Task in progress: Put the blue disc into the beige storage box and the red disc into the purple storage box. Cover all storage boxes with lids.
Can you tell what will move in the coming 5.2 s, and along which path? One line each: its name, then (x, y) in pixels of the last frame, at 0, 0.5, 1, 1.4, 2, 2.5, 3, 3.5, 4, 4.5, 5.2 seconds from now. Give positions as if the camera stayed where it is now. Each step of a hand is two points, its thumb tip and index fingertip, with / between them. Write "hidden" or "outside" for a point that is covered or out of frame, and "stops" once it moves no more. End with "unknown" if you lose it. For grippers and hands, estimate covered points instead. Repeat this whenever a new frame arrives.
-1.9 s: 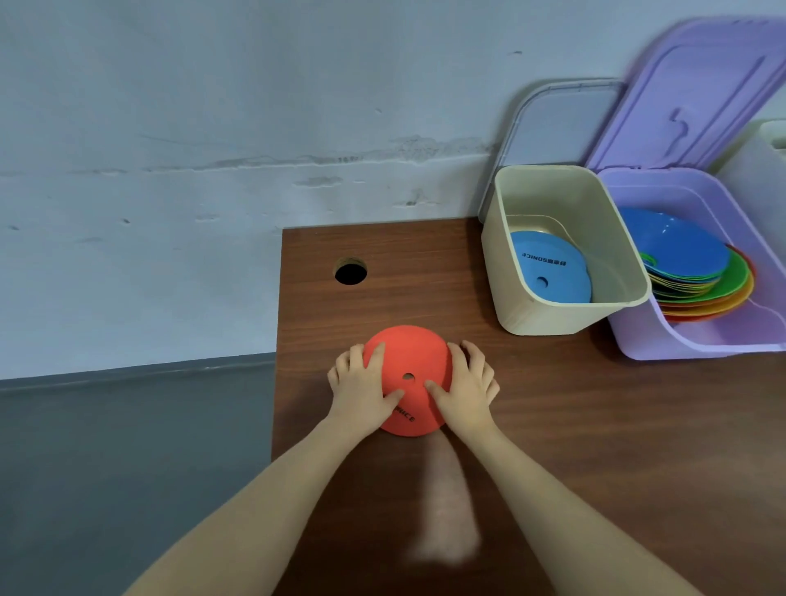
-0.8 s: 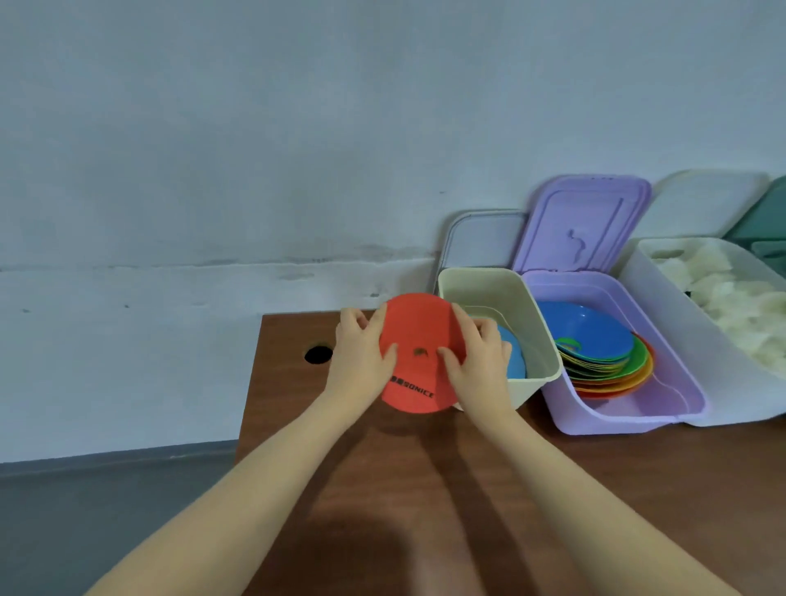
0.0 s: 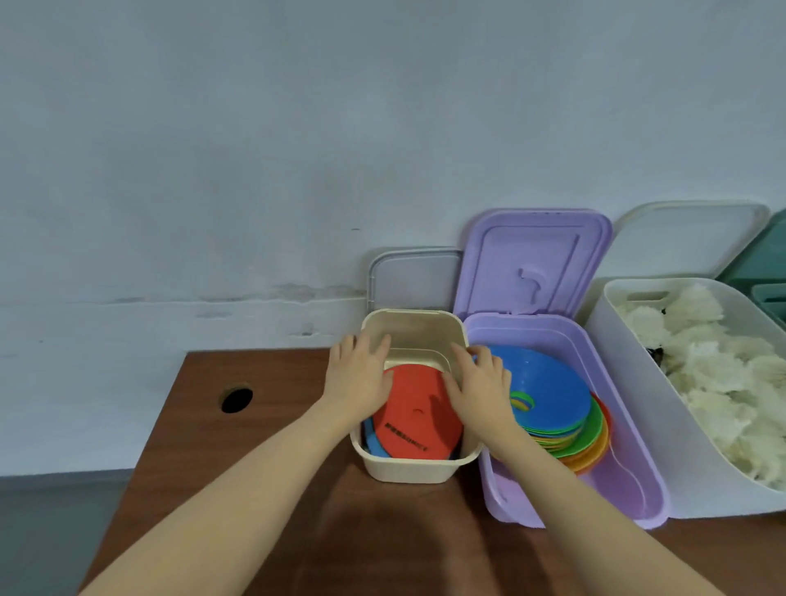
small light grey lid: (414, 290) (414, 290) (414, 290) (414, 290) (416, 286) (371, 291) (364, 292) (375, 290) (347, 269) (359, 327) (396, 367)
left hand: (393, 365)/(388, 328) (392, 304)/(375, 259) (362, 345)/(363, 314) (349, 345)/(346, 317) (380, 272)/(378, 266) (318, 261)/(322, 266) (319, 282)/(321, 262) (338, 290)/(327, 256) (309, 264)/(288, 224) (316, 336)/(309, 305) (373, 423)/(365, 389)
right hand: (446, 373)/(454, 346) (447, 299)/(454, 263) (440, 351)/(443, 316) (426, 344)/(434, 308) (441, 311)/(448, 262) (414, 288)/(415, 252) (381, 294)/(398, 254) (400, 300)/(422, 260) (378, 265)/(394, 218) (412, 352)/(414, 323) (434, 420)/(434, 406)

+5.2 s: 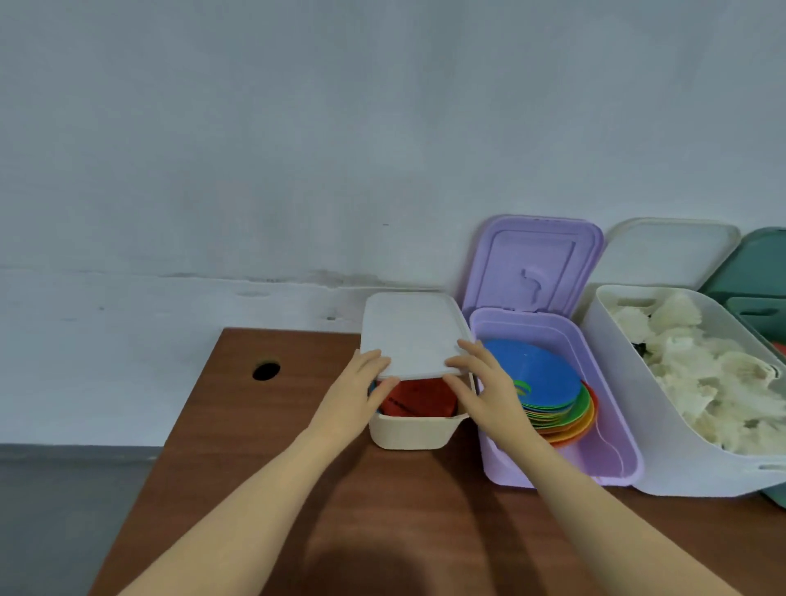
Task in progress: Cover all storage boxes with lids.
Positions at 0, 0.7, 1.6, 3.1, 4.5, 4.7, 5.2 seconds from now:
small light grey lid: (415, 334) (418, 355) stops
purple lid with handle: (533, 270) (533, 270) (533, 270) (536, 270) (565, 284) (561, 329) (545, 384)
left hand: (394, 378)/(387, 353) (403, 412)/(386, 408) (398, 369)/(386, 346) (505, 271)/(480, 233) (538, 281)/(520, 238) (534, 334)/(512, 316) (546, 451)/(506, 414)
right hand: (445, 378)/(445, 367) (453, 424)/(448, 410) (441, 375)/(440, 349) (565, 281)/(579, 246) (639, 296)/(663, 258) (651, 353)/(648, 327) (609, 460)/(602, 429)

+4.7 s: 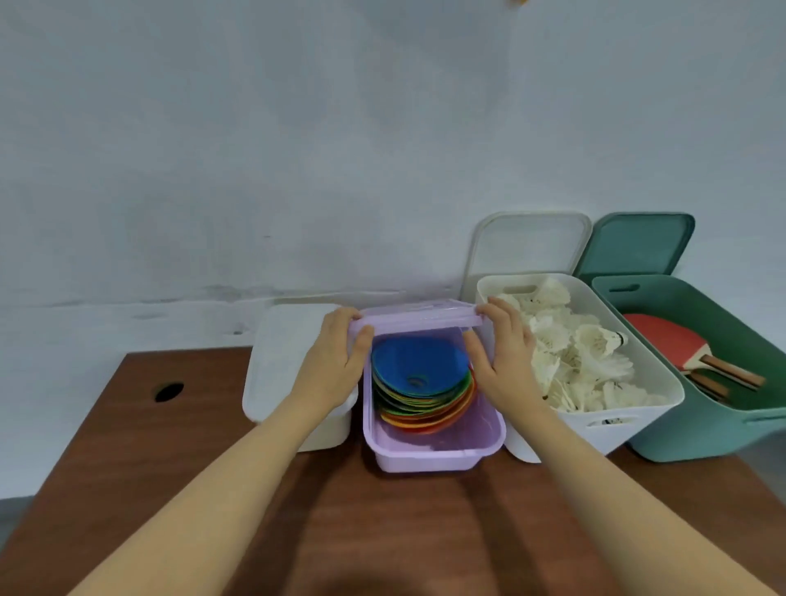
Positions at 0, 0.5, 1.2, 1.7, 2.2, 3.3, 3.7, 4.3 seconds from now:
purple lid with handle: (416, 318) (422, 372) (423, 376) (424, 378) (417, 367) stops
large white lid: (526, 249) (526, 249) (526, 249) (526, 249) (526, 249) (534, 244) (528, 246) (543, 235)
left hand: (370, 324)/(360, 310) (404, 433)/(383, 404) (404, 455)/(391, 425) (409, 461)/(397, 426) (403, 445)/(389, 416) (520, 260)/(496, 227) (517, 243)/(494, 212) (519, 226)/(506, 194)
right hand: (469, 330)/(475, 308) (461, 434)/(464, 407) (460, 447)/(466, 417) (463, 456)/(466, 418) (453, 452)/(461, 413) (583, 257)/(593, 222) (566, 252)/(585, 216) (592, 232)/(609, 196)

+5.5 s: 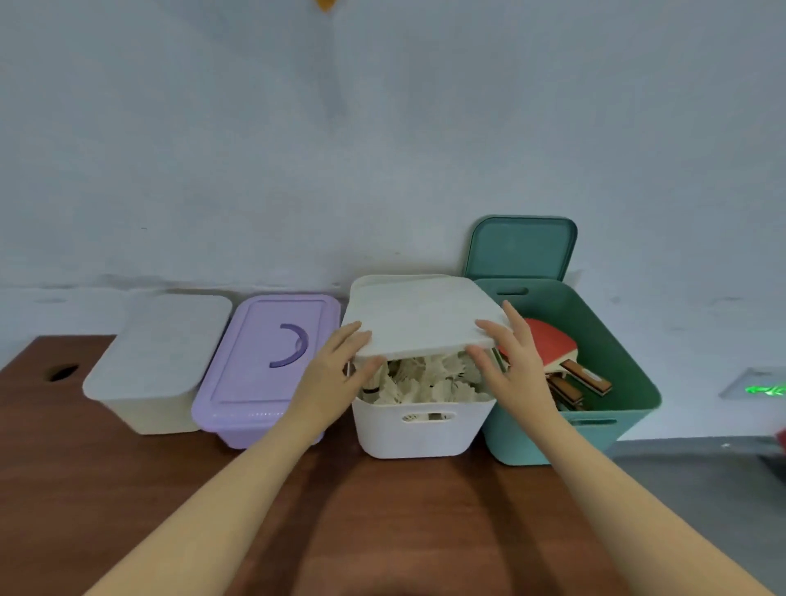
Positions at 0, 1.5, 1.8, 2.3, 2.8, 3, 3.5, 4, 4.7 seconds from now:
large white lid: (421, 316) (414, 335) (415, 338) (416, 336) (419, 340) (415, 340) stops
left hand: (385, 357)/(371, 333) (395, 403)/(377, 383) (392, 406)/(376, 390) (392, 352)/(385, 327) (392, 318)/(379, 295) (387, 320)/(376, 296) (383, 322)/(371, 297) (425, 294)/(415, 271) (497, 252)/(474, 219)
right hand: (469, 347)/(473, 324) (467, 391)/(469, 385) (465, 397)/(468, 391) (453, 356)/(453, 337) (440, 317)/(443, 298) (434, 316)/(440, 297) (429, 320)/(434, 303) (479, 296)/(480, 277) (553, 255)/(573, 218)

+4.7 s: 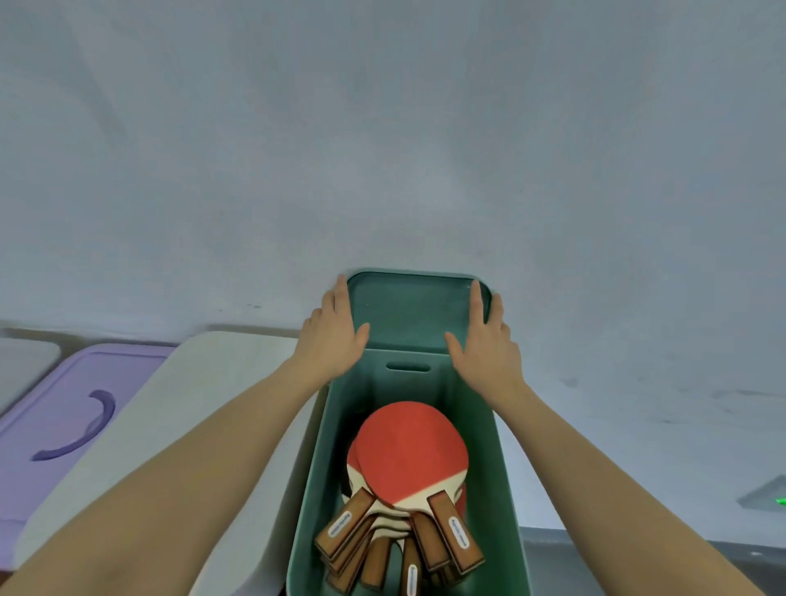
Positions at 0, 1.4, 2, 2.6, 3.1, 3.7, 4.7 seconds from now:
green lid: (415, 312) (389, 436) (400, 493) (404, 494) (404, 493) (403, 492) (413, 482)
left hand: (366, 321)/(338, 274) (319, 486)/(302, 450) outside/(327, 560) outside/(326, 565) outside/(334, 560) outside/(335, 580) (375, 403)/(367, 366)
right hand: (449, 331)/(479, 281) (445, 527)/(480, 458) outside/(488, 570) outside/(492, 582) outside/(496, 587) outside (435, 406)/(451, 372)

